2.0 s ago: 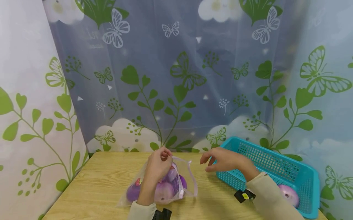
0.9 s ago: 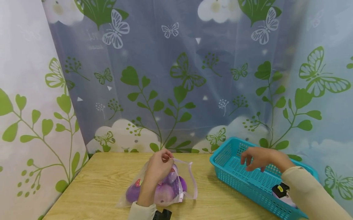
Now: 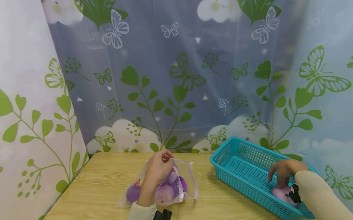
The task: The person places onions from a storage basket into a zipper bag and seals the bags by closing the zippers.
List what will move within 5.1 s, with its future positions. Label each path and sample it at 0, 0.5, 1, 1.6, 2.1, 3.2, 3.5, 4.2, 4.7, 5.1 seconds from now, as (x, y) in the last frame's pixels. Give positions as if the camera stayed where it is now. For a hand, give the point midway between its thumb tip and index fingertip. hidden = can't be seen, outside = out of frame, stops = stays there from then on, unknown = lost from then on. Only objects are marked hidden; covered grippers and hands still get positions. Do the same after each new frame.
purple onion: (285, 196) (283, 195) (279, 194) (268, 174) (247, 161) (205, 174) (201, 173) (190, 172) (183, 173) (178, 176)
right hand: (268, 179) (268, 181) (267, 182) (258, 163) (239, 153) (202, 165) (198, 165) (187, 165) (182, 165) (180, 167)

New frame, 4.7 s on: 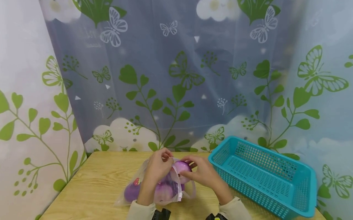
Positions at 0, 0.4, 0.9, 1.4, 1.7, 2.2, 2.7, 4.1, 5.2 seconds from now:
purple onion: (181, 172) (176, 175) (172, 174) (171, 171) (171, 170) (171, 169) (191, 173) (186, 169) (185, 171)
clear zipper bag of onions: (159, 185) (159, 186) (159, 186) (161, 184) (168, 183) (173, 179) (191, 176) (188, 175) (188, 179)
left hand: (173, 157) (172, 155) (171, 154) (169, 151) (169, 149) (166, 143) (169, 149) (161, 145) (162, 148)
right hand: (180, 164) (178, 166) (176, 166) (183, 159) (190, 159) (195, 152) (212, 142) (196, 137) (166, 147)

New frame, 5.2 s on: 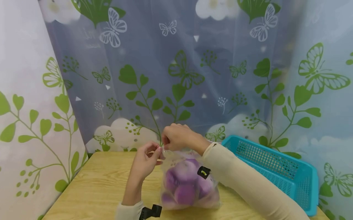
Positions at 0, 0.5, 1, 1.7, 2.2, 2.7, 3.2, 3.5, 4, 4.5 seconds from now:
purple onion: (186, 170) (186, 171) (183, 171) (182, 171) (180, 170) (173, 166) (170, 166) (167, 166) (167, 166) (167, 162)
clear zipper bag of onions: (189, 179) (189, 179) (186, 180) (186, 179) (185, 178) (180, 174) (177, 173) (175, 172) stops
left hand: (163, 148) (164, 147) (159, 149) (162, 150) (156, 150) (148, 149) (144, 148) (142, 148) (143, 147) (148, 147)
right hand: (167, 147) (167, 147) (171, 148) (167, 148) (174, 147) (188, 143) (197, 141) (203, 141) (203, 142) (198, 141)

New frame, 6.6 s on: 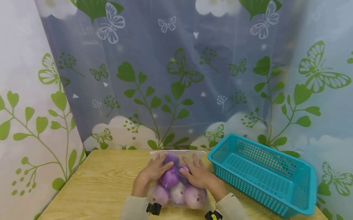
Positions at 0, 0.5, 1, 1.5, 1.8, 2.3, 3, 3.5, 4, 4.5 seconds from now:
left hand: (170, 156) (174, 159) (172, 162) (174, 161) (179, 161) (178, 162) (176, 163) (173, 161) (171, 162) unknown
right hand: (182, 160) (189, 160) (187, 164) (184, 162) (182, 163) (180, 165) (179, 165) (177, 163) (174, 163) unknown

